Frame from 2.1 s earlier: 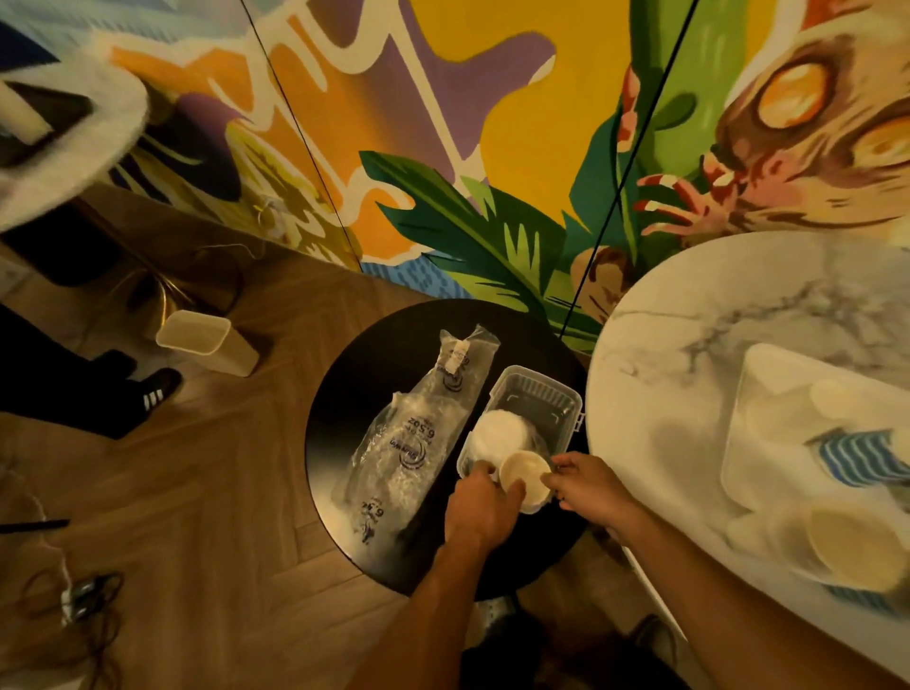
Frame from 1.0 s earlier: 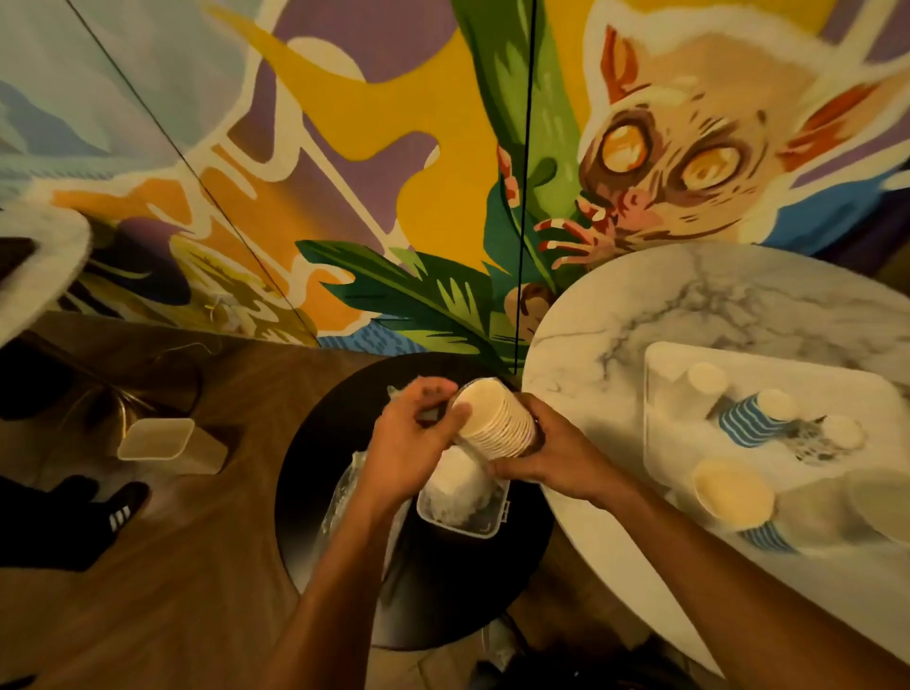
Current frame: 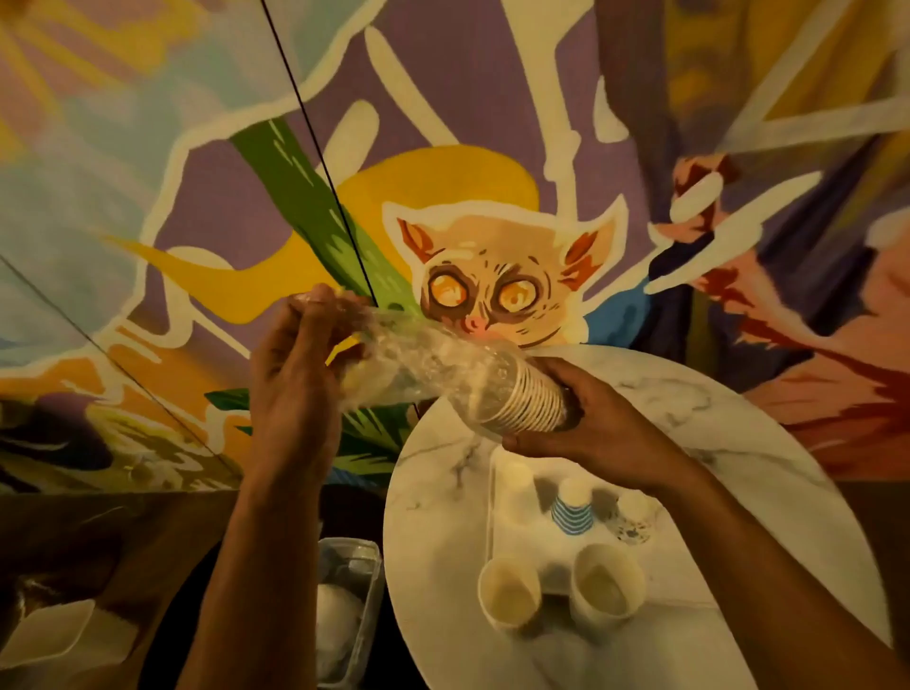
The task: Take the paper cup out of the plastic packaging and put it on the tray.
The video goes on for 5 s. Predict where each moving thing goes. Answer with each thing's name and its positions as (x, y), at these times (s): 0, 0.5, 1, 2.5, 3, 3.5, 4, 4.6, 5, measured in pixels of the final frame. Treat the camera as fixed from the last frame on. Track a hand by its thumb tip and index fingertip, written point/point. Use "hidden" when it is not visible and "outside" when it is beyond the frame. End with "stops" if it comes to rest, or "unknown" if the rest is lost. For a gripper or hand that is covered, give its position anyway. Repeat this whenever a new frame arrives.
stack of patterned paper cups: (518, 397) (659, 410) (673, 400) (784, 447) (767, 524) (774, 583) (771, 584) (743, 623) (713, 640)
clear plastic sleeve with label: (434, 370) (606, 371) (673, 380) (788, 506) (798, 579) (809, 606) (787, 617) outside outside
left hand: (321, 292)/(354, 311) (631, 392)/(596, 353) (714, 450)/(657, 397) (791, 516)/(710, 405) (838, 590)/(743, 462) (837, 645)/(743, 515) (829, 636)/(760, 539) (791, 679)/(713, 573) (742, 687)/(674, 590)
right hand: (507, 444)/(513, 359) (650, 447)/(643, 394) (688, 477)/(675, 386) (770, 503)/(754, 425) (795, 638)/(767, 542) (803, 654)/(775, 578) (751, 653)/(745, 602) (817, 674)/(777, 631) (743, 668)/(725, 640)

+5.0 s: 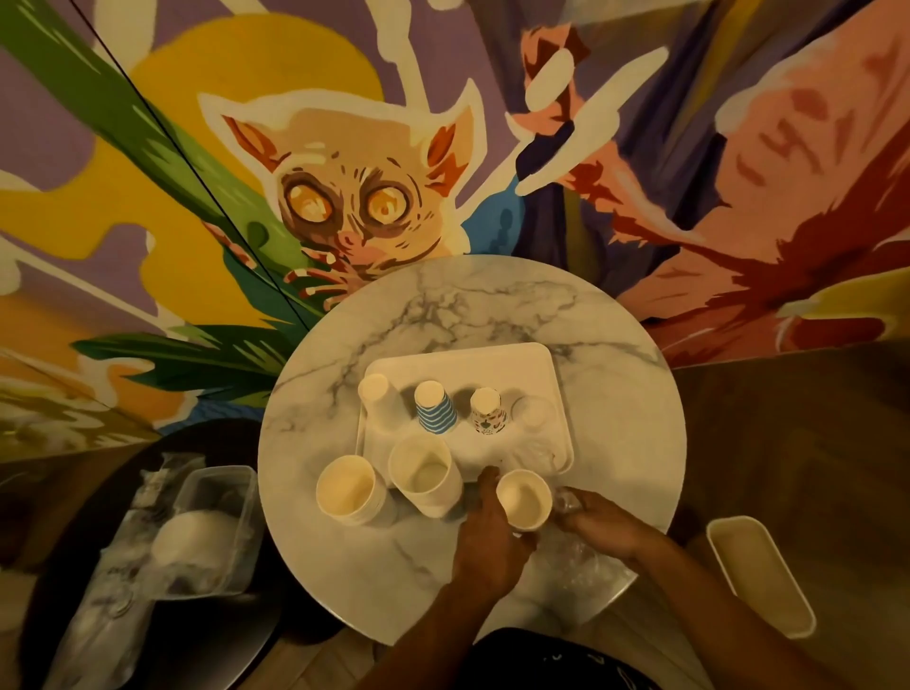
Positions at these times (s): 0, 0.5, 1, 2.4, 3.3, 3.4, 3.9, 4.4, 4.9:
stack of patterned paper cups: (523, 501) (511, 484) (511, 487) (511, 487) hidden hidden hidden hidden hidden
clear plastic sleeve with label: (586, 552) (574, 526) (594, 465) (251, 356) outside outside outside (52, 536) (101, 565)
left hand: (543, 533)/(500, 466) (530, 522)/(489, 474) (522, 538)/(498, 560) (135, 462)/(154, 452) outside outside outside outside (90, 641)/(75, 647)
right hand: (543, 519)/(536, 500) (562, 496)/(556, 486) (582, 417)/(568, 439) (302, 282)/(293, 269) (41, 383)/(17, 372) (37, 399)/(14, 389) (50, 425)/(32, 419) (116, 459)/(106, 454) (126, 482)/(140, 466)

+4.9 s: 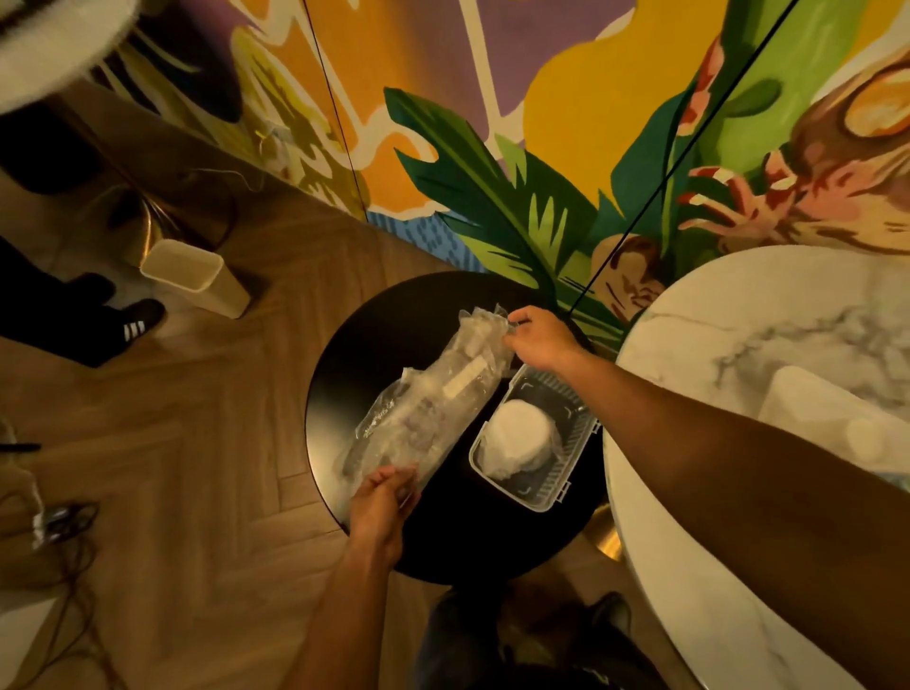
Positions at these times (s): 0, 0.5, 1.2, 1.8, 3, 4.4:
clear plastic sleeve with label: (438, 403) (452, 381) stops
stack of translucent white plastic cups: (518, 435) (518, 435) (517, 435) (518, 438) (842, 440) outside
clear plastic bag: (513, 444) (513, 444) (514, 439) (515, 440) (823, 445) outside
left hand: (416, 475)/(403, 471) (437, 451)/(433, 444) (502, 445)/(498, 457) (495, 455)/(503, 448) (738, 409)/(791, 427) outside
right hand: (502, 339)/(506, 322) (543, 376)/(549, 380) (517, 434)/(519, 426) (508, 436)/(514, 431) (892, 437)/(844, 400) outside

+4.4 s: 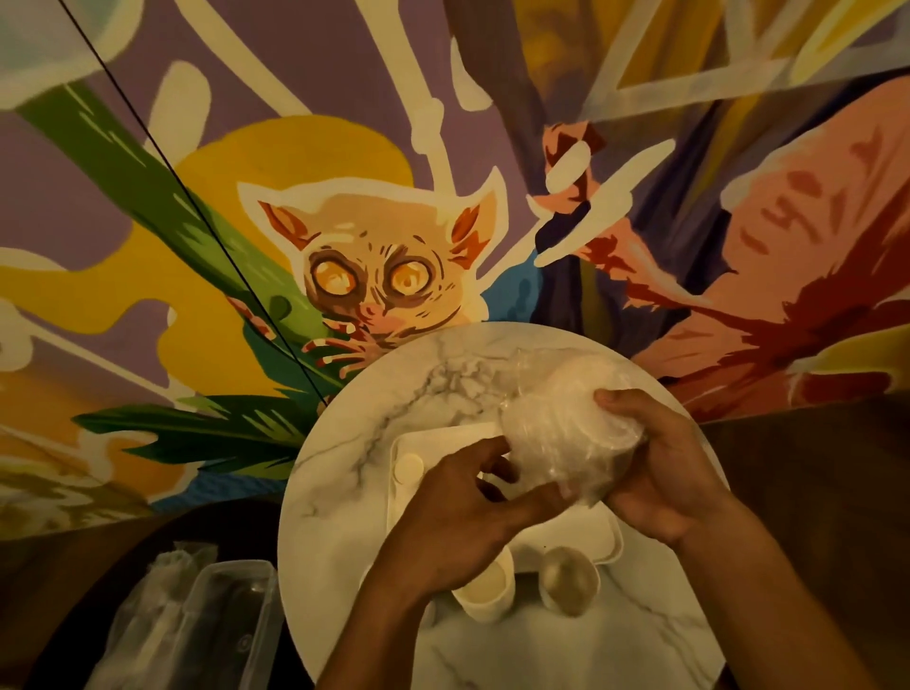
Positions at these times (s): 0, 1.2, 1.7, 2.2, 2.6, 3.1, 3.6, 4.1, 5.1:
stack of translucent white plastic cups: (586, 421) (702, 416) (741, 506) (718, 545) (673, 578) (659, 589) (658, 585) (653, 586) (742, 649)
clear plastic bag: (566, 427) (696, 426) (737, 519) (763, 551) (749, 604) (758, 689) (748, 683) (744, 679) (636, 507)
left hand: (571, 480)/(543, 441) (708, 424)/(650, 387) (707, 521)/(723, 512) (725, 546)/(694, 537) (678, 577)/(655, 565) (662, 589)/(653, 588) (669, 575)/(646, 591) (655, 580)/(641, 611) (577, 539)/(585, 548)
right hand: (588, 400)/(554, 379) (714, 370)/(674, 360) (753, 444)/(704, 452) (756, 488)/(739, 489) (728, 521)/(741, 511) (672, 555)/(660, 575) (658, 562)/(647, 558) (662, 553)/(657, 545) (605, 364)/(580, 334)

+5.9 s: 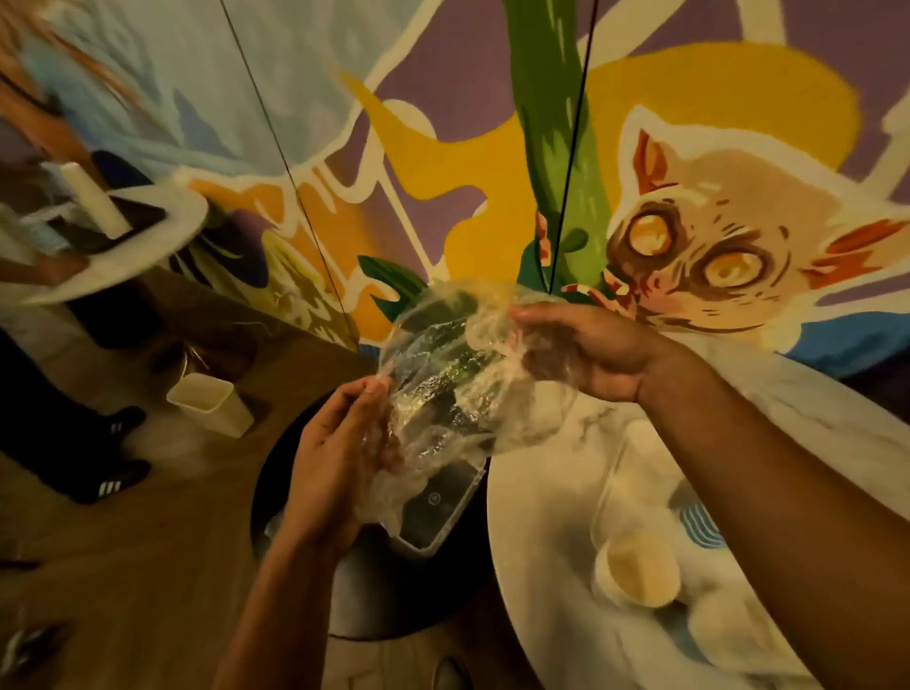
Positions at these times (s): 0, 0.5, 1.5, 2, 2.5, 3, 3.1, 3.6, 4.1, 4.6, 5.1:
clear plastic bag: (462, 391) (354, 428) (354, 465) (358, 468) (356, 454) (365, 448) stops
stack of white paper cups: (637, 569) (637, 569) (637, 569) (637, 569) (637, 569) (637, 569) (637, 569) (637, 569) (617, 567) (632, 515) (833, 510)
left hand: (383, 389)/(403, 387) (265, 443)/(273, 440) (319, 490)/(293, 470) (346, 494)/(344, 474) (337, 487)/(331, 467) (379, 434)/(379, 416) (409, 432)/(412, 413) (568, 556)/(566, 489) (645, 623)/(611, 551) (647, 565)/(617, 485) (736, 523)/(727, 464)
right hand: (514, 317)/(492, 321) (391, 367)/(387, 359) (377, 438)/(381, 401) (397, 446)/(390, 401) (393, 442)/(391, 394) (394, 400)/(405, 369) (416, 392)/(424, 362) (609, 493)/(631, 440) (607, 597)/(614, 513) (633, 537)/(633, 444) outside/(885, 456)

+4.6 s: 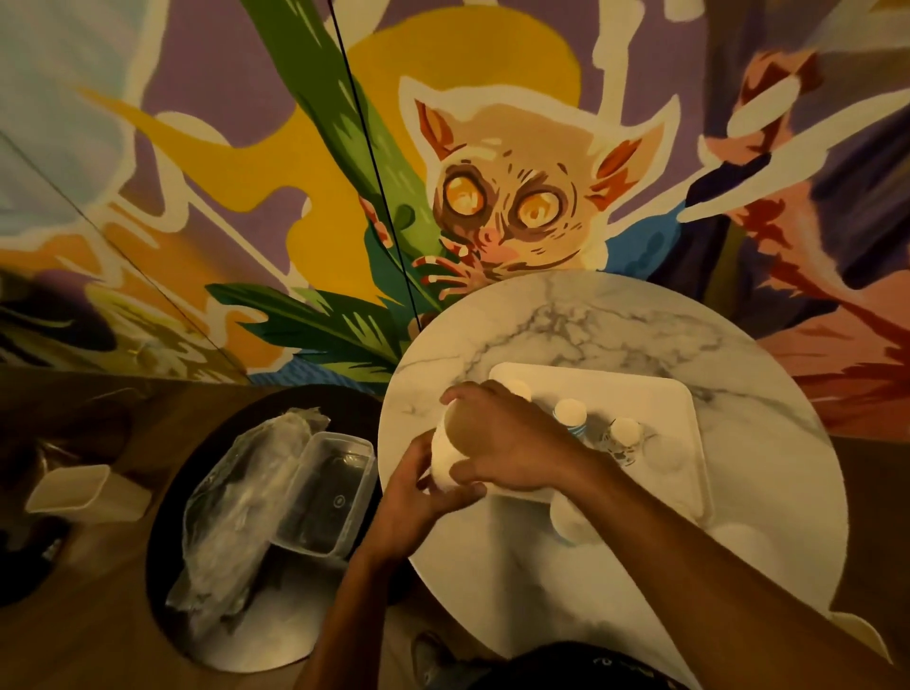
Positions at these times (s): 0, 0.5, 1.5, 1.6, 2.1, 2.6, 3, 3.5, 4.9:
stack of white paper cups: (454, 452) (561, 395) (657, 345) (648, 347) (635, 359) (618, 358) (585, 358) (644, 363) (586, 362)
white paper cup: hidden hidden (508, 333) (514, 351) (520, 389) (514, 394) (514, 394) (514, 394) hidden
white paper cup: hidden hidden hidden hidden hidden hidden hidden (499, 317) (519, 386)
left hand: (482, 489)/(452, 431) (504, 431)/(495, 385) (506, 341)/(488, 312) (518, 360)/(502, 326) (529, 413)/(519, 379) (520, 399)/(516, 356) (526, 337)/(535, 321) (481, 297)/(466, 282) (521, 357)/(531, 314)
right hand: (451, 471)/(440, 393) (614, 395)/(595, 340) (679, 348)/(693, 331) (668, 351)/(686, 335) (656, 364)/(674, 350) (640, 367)/(654, 348) (615, 356)/(617, 347) (661, 357)/(674, 355) (621, 359)/(615, 353)

